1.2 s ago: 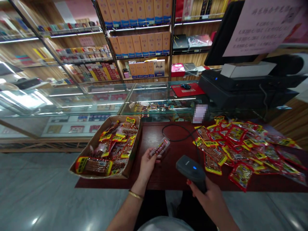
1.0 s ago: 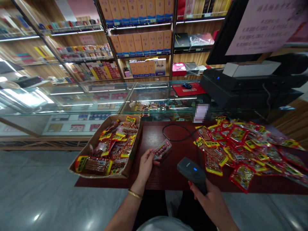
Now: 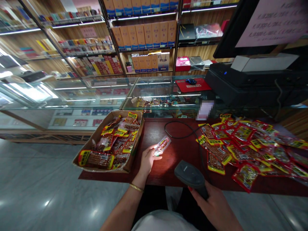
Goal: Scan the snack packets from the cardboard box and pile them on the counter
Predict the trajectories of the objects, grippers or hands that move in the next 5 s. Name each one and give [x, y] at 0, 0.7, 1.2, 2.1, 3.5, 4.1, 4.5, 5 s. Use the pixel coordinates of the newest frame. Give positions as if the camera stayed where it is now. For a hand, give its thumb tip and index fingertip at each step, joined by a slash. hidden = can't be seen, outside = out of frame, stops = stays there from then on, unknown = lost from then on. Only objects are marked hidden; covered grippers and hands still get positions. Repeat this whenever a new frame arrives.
dark gray barcode scanner: [191, 177] [191, 176] [217, 181] [187, 173] [192, 172] [209, 175] [215, 177] [186, 168]
small clear snack packet: [163, 147] [162, 147] [214, 135] [214, 135] [214, 135] hidden hidden hidden
yellow-edged orange snack packet: hidden hidden hidden hidden [163, 148] [195, 136] [217, 141] [217, 141]
right hand: [191, 187]/[187, 181] [192, 186]/[190, 179] [212, 190]/[210, 195] [186, 186]/[184, 178] [191, 181]/[190, 180] [206, 185]/[204, 188] [211, 186]/[211, 194] [185, 179]/[183, 173]

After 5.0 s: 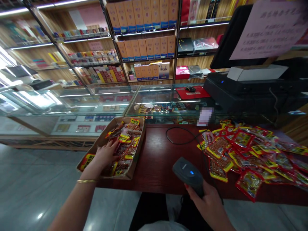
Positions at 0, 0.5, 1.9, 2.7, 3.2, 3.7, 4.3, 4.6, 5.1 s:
dark gray barcode scanner: [189, 175] [197, 178] [195, 180] [218, 184] [201, 178] [193, 180] [198, 178] [195, 181] [194, 180]
small clear snack packet: hidden hidden [162, 161] [216, 138] [212, 137] stops
small red snack packet: hidden [115, 142] [115, 142] [115, 142] [115, 144] [115, 145] [148, 148] [163, 159] [163, 156]
left hand: [116, 155]/[119, 141] [103, 151]/[107, 140] [154, 163]/[153, 152] [212, 127]/[210, 126] [129, 140]/[131, 134] [116, 149]/[119, 145] [149, 149]/[149, 147] [164, 160]/[166, 158] [162, 163]/[161, 160]
right hand: [188, 185]/[186, 180] [194, 190]/[194, 187] [194, 189]/[194, 190] [213, 194]/[213, 200] [198, 189]/[199, 189] [191, 193]/[191, 190] [196, 190]/[196, 188] [194, 192]/[192, 188] [193, 190]/[191, 185]

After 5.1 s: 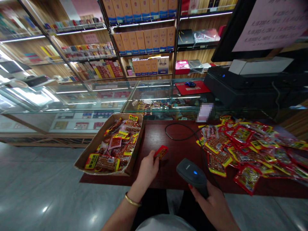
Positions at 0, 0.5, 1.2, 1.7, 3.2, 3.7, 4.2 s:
dark gray barcode scanner: [193, 175] [192, 175] [208, 177] [216, 178] [195, 175] [190, 174] [192, 176]
small red snack packet: [161, 153] [160, 149] [187, 143] [211, 131] hidden hidden hidden
small red snack packet: [115, 143] [115, 143] [115, 143] [115, 143] [163, 149] [157, 148] [158, 147]
left hand: [160, 159]/[160, 157] [162, 153]/[162, 148] [187, 142]/[189, 142] unknown
right hand: [192, 185]/[189, 180] [190, 185]/[189, 182] [206, 187]/[203, 184] [211, 186]/[210, 189] [193, 186]/[191, 182] [188, 185]/[187, 184] [190, 187]/[190, 186]

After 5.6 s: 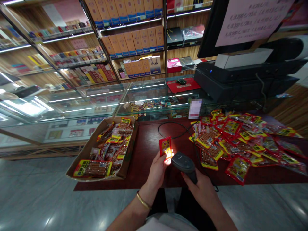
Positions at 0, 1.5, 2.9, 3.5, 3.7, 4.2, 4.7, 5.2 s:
dark gray barcode scanner: [185, 165] [190, 170] [185, 171] [178, 179] [176, 184] [175, 186] [193, 181] [207, 181]
clear packet of dark red snack: hidden hidden [148, 155] [150, 163] [149, 164] [153, 164] [166, 154] [215, 131]
left hand: [169, 154]/[169, 148] [110, 152]/[112, 145] [139, 144]/[140, 144] [151, 152]/[156, 149] [151, 152]/[156, 150] [156, 154]/[161, 151] [170, 145]/[174, 143] [209, 125]/[210, 122]
right hand: [184, 173]/[183, 170] [187, 180]/[188, 182] [183, 183]/[183, 180] [179, 190]/[176, 182] [178, 196]/[172, 185] [178, 196]/[172, 184] [194, 192]/[189, 181] [205, 192]/[203, 191]

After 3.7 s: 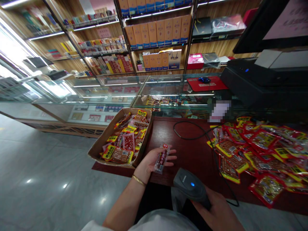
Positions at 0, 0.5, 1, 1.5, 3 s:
dark gray barcode scanner: [191, 186] [190, 187] [211, 187] [228, 192] [203, 183]
clear packet of dark red snack: [162, 159] [165, 160] [181, 153] [242, 139] [242, 139]
left hand: [166, 148]/[172, 147] [171, 151]/[176, 149] [188, 145]/[192, 143] [240, 132]/[240, 128] [123, 150]/[122, 151]
right hand: [193, 199]/[186, 185] [194, 199]/[186, 185] [213, 200]/[205, 186] [226, 203]/[222, 201] [202, 194]/[199, 187]

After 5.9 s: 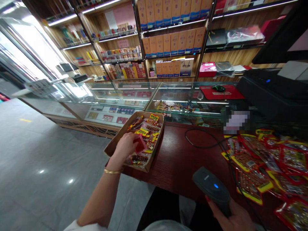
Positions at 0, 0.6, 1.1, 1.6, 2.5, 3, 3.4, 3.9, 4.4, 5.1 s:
dark gray barcode scanner: [212, 187] [224, 193] [211, 191] [216, 190] [268, 211] [230, 195] [208, 185] [216, 188] [226, 191] [226, 192]
small red snack packet: [140, 144] [184, 164] [179, 156] [179, 152] [267, 144] hidden hidden hidden hidden hidden
small clear packet of brown snack: hidden hidden hidden hidden hidden hidden hidden [130, 136] [186, 160] [187, 164]
left hand: [137, 143]/[140, 138] [173, 171]/[184, 166] [177, 161]/[176, 153] [181, 157]/[178, 153] [264, 147]/[264, 147] [160, 137]/[162, 132] [133, 146]/[133, 137] [126, 141]/[128, 136] [178, 157]/[183, 155] [187, 172]/[187, 159]
right hand: [209, 201]/[207, 195] [222, 204]/[219, 199] [211, 204]/[207, 194] [215, 201]/[211, 199] [261, 218]/[254, 219] unknown

